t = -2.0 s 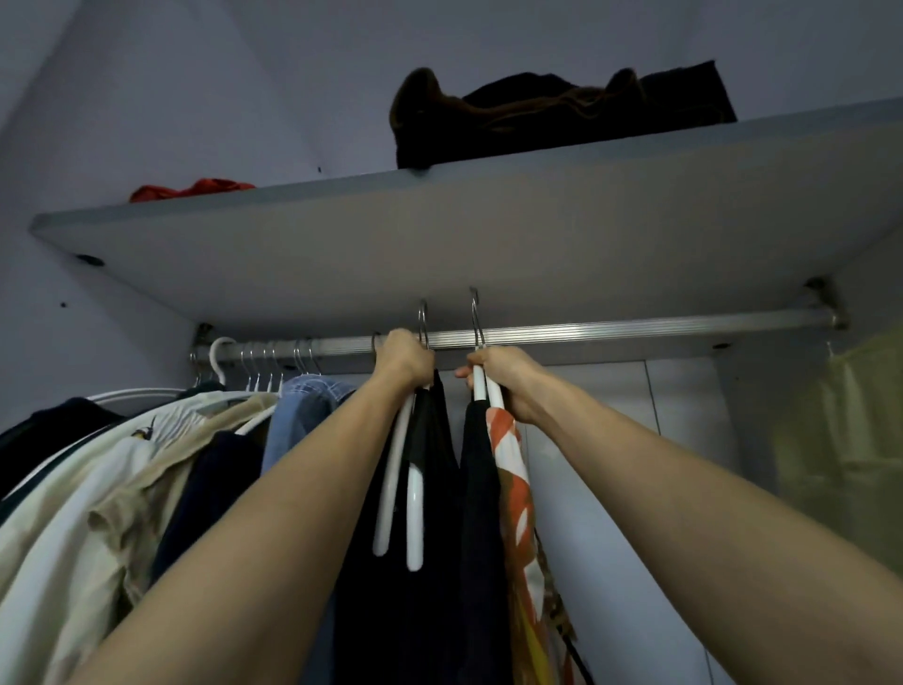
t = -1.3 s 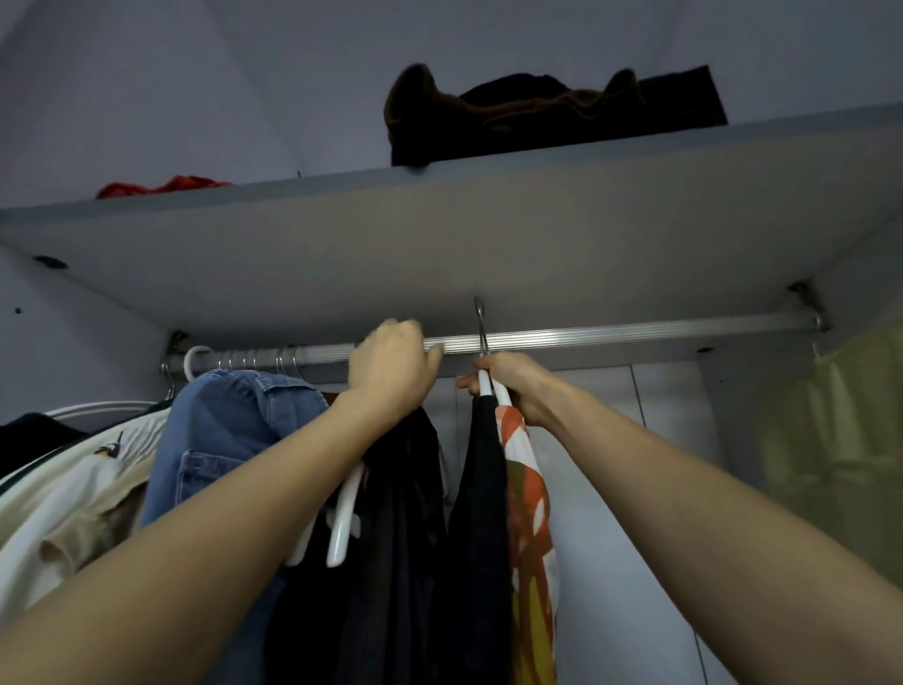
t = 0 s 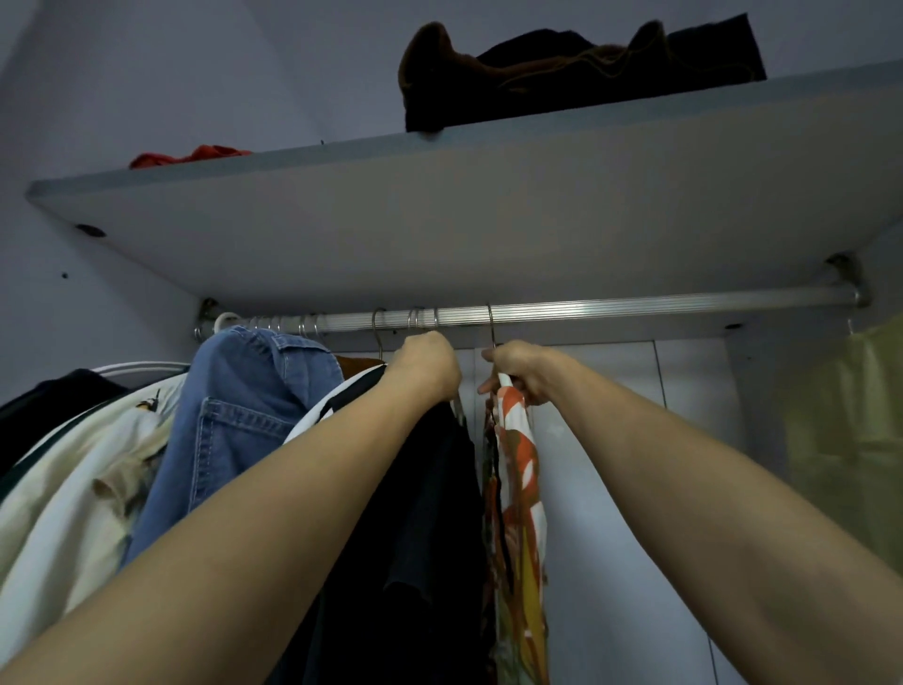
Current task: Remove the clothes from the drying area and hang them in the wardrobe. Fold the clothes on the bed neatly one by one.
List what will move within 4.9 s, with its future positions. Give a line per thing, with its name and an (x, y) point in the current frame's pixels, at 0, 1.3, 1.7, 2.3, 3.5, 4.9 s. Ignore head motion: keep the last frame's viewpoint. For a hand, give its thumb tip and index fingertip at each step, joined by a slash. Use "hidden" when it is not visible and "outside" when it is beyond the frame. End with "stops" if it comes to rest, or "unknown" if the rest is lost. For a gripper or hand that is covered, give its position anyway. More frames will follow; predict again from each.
dark garment on a hanger: (437, 537) (333, 447) (333, 447) hidden hidden hidden
left hand: (438, 368)/(429, 366) (417, 533)/(428, 496) outside unknown
right hand: (486, 352)/(487, 369) (495, 599)/(492, 601) unknown

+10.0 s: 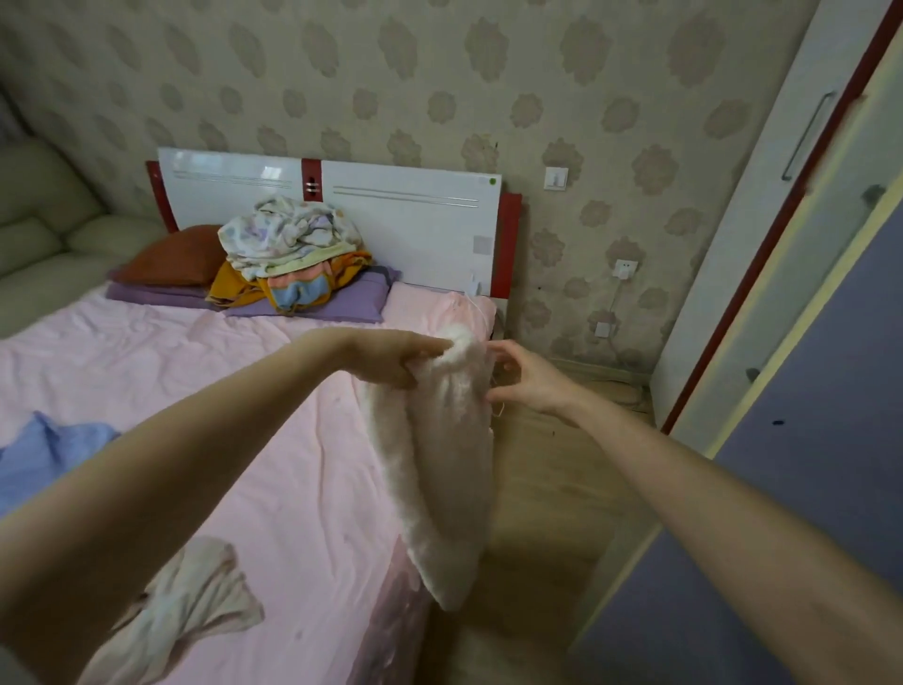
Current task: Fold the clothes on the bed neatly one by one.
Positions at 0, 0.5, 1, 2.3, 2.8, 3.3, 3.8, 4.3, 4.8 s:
cream fleece pants: (440, 459) (406, 459) (383, 455) (135, 681) outside outside (294, 582) (303, 541) (307, 532)
left hand: (406, 383)/(443, 345) (390, 355)/(365, 335) (336, 330)/(347, 302) outside outside (144, 641)/(138, 628) (269, 507)/(257, 503) (281, 480)/(284, 485) (296, 463)/(297, 469)
right hand: (483, 398)/(481, 351) (414, 362)/(417, 360) (431, 438)/(438, 410) (93, 585)/(97, 598) outside (245, 531)/(244, 536) (304, 473)/(312, 461) (310, 459)/(319, 459) (311, 457)/(308, 461)

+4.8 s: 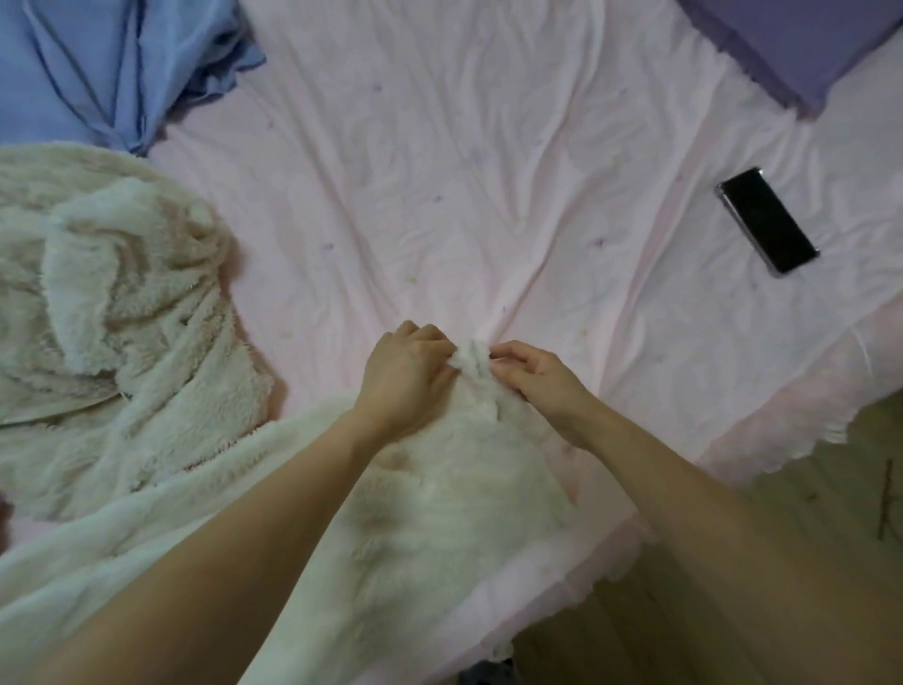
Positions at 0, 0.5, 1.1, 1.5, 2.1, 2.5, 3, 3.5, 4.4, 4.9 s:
cream fleece pants: (388, 530) (380, 520) (367, 538) (443, 492) (468, 493) (459, 497) (467, 462) (461, 476) (321, 564) (340, 532)
left hand: (457, 359)/(452, 362) (447, 351)/(453, 363) (454, 353)/(459, 360) (550, 299)/(557, 289) (625, 389)/(631, 348) (632, 398)/(639, 365) (643, 333)/(598, 295) (593, 337)/(574, 326) (97, 523)/(101, 518) (160, 508)/(180, 467)
right hand: (490, 367)/(479, 364) (539, 399)/(525, 395) (530, 437)/(519, 438) (681, 417)/(694, 410) (673, 429)/(676, 419) (685, 448)/(661, 435) (687, 396)/(684, 375) (645, 337)/(660, 336) (269, 459)/(277, 434) (278, 447)/(285, 412)

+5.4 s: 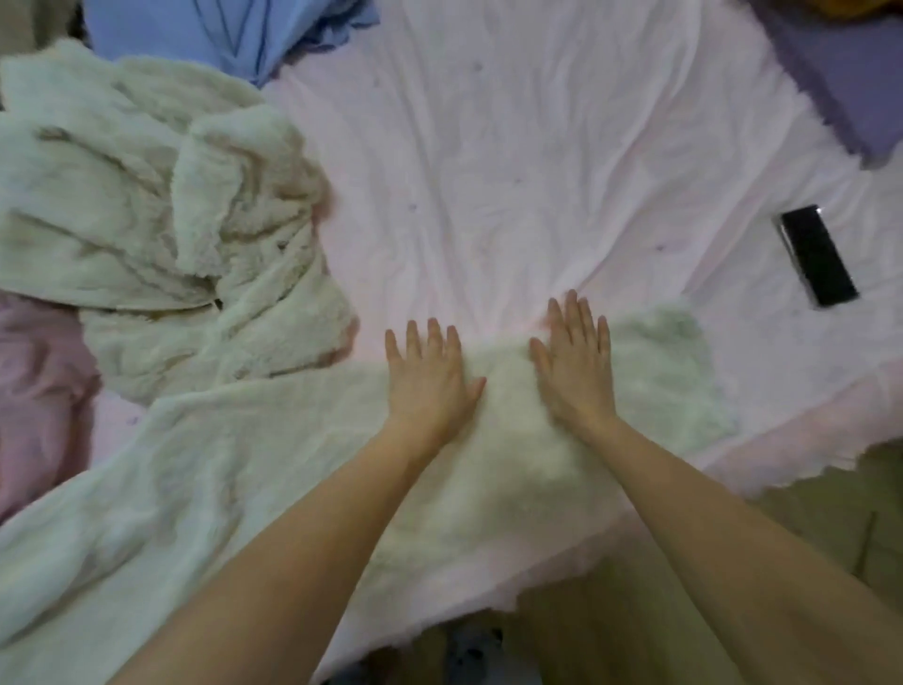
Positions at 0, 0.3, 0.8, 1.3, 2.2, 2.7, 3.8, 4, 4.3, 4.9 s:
cream fleece pants: (346, 494) (346, 494) (446, 423) (441, 430) (501, 432) (526, 438) (563, 411) (548, 399) (588, 432) (311, 548)
left hand: (485, 371)/(450, 318) (621, 450)/(611, 343) (658, 451)/(659, 340) (652, 499)/(673, 396) (635, 320)/(618, 338) (658, 335)/(662, 371) (709, 441)/(742, 356) (678, 432)/(693, 340) (727, 313)/(693, 321) (423, 396)/(425, 399)
right hand: (535, 337)/(555, 301) (681, 351)/(731, 327) (742, 323)/(763, 325) (725, 308)/(729, 316) (676, 444)/(686, 415) (690, 473)/(680, 472) (787, 385)/(813, 369) (717, 374)/(740, 372) (746, 348)/(757, 346) (441, 482)/(436, 439)

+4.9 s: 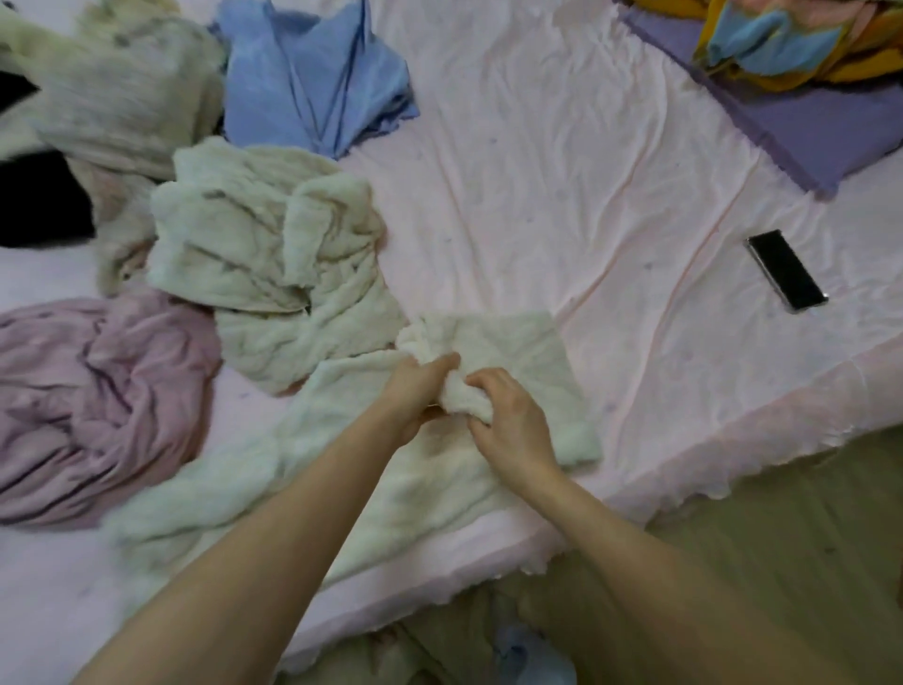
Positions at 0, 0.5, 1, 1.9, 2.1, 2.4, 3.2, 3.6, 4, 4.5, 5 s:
cream fleece pants: (381, 459) (382, 464) (399, 465) (361, 475) (353, 473) (352, 474) (542, 393) (520, 430) (419, 443) (382, 462) (470, 396)
left hand: (456, 357)/(457, 363) (494, 478)/(513, 446) (525, 532)/(530, 475) (376, 450)/(368, 411) (415, 466)/(420, 427) (476, 478)/(439, 394) (608, 440)/(588, 351) (463, 321)/(478, 353) (352, 430)/(354, 431) (343, 466)/(323, 443) (432, 378)/(413, 371)
right hand: (471, 417)/(466, 386) (618, 378)/(603, 359) (600, 343)/(614, 348) (409, 492)/(420, 467) (441, 439)/(437, 434) (529, 399)/(562, 371) (688, 342)/(704, 344) (556, 341)/(579, 320) (338, 498)/(351, 435) (437, 420)/(488, 375) (517, 363)/(551, 352)

